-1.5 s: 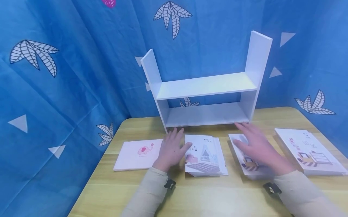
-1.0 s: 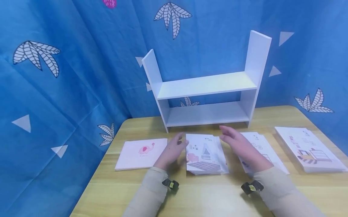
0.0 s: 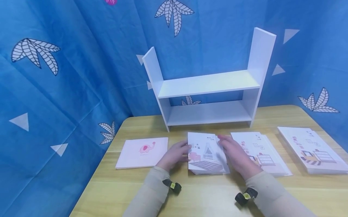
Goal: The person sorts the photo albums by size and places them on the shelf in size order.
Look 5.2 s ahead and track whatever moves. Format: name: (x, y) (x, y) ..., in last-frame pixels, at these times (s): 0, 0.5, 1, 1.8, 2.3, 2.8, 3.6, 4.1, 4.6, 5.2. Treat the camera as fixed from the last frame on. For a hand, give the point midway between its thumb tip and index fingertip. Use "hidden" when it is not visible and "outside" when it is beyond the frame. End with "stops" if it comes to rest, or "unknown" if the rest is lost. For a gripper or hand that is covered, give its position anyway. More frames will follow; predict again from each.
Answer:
small album stack with tower illustration: (207, 154) (205, 148) (201, 142) (182, 113) (179, 110) (179, 111) stops
left hand: (188, 144) (191, 140) (186, 135) (172, 116) (168, 114) (167, 119) (165, 120) (164, 117) (171, 116) (189, 125)
right hand: (217, 138) (219, 138) (213, 138) (194, 111) (189, 107) (186, 110) (184, 113) (192, 115) (225, 115) (257, 134)

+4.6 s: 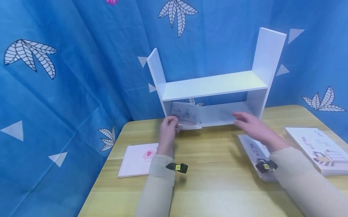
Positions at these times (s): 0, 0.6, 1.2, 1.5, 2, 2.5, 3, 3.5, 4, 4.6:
medium album stack with furniture illustration: (258, 154) (269, 156) (253, 157) (238, 156) (236, 156) (235, 152) (238, 143) (228, 127) (220, 122) (209, 110)
left hand: (176, 119) (194, 128) (206, 141) (213, 150) (215, 147) (222, 141) (226, 140) (215, 130) (202, 122) (194, 115)
right hand: (233, 117) (265, 136) (247, 144) (232, 144) (242, 132) (240, 129) (246, 122) (240, 120) (229, 124) (218, 110)

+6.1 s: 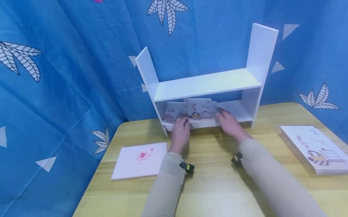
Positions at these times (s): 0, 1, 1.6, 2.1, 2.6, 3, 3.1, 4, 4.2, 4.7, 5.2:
large album stack with furniture illustration: (315, 149) (315, 149) (307, 148) (275, 149) (255, 151) (248, 153) (246, 153) (236, 150) (235, 150) stops
left hand: (186, 118) (197, 118) (207, 123) (214, 133) (216, 139) (218, 143) (220, 145) (217, 145) (217, 145) (217, 143) (218, 141)
right hand: (216, 110) (280, 117) (294, 136) (265, 141) (244, 145) (237, 147) (236, 146) (242, 133) (245, 131) (247, 130) (248, 128)

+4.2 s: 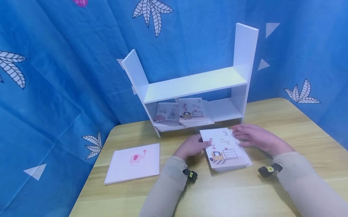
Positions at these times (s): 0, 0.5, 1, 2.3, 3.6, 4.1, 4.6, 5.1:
large album stack with furniture illustration: (224, 148) (224, 148) (222, 147) (229, 134) (218, 104) (216, 105) stops
left hand: (208, 143) (208, 142) (209, 140) (217, 134) (206, 103) (206, 108) (205, 111) (205, 111)
right hand: (234, 129) (236, 128) (237, 126) (245, 113) (225, 99) (222, 104) (220, 109) (224, 112)

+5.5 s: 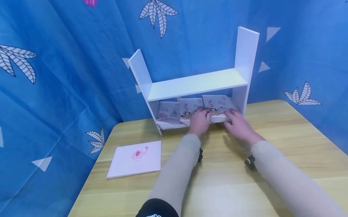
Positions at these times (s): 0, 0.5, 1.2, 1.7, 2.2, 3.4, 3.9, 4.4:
wide pink elephant album: (135, 159) (135, 159) (135, 159) (135, 159) (138, 159) (194, 151) (209, 148) (210, 144)
left hand: (209, 110) (209, 110) (204, 120) (161, 130) (119, 149) (171, 145) (180, 142) (186, 137)
right hand: (223, 116) (226, 115) (227, 119) (223, 130) (222, 138) (220, 138) (224, 131) (226, 130)

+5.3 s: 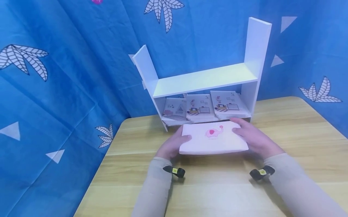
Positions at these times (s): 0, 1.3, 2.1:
wide pink elephant album: (213, 138) (198, 85) hidden
left hand: (188, 129) (173, 87) unknown
right hand: (230, 123) (226, 75) unknown

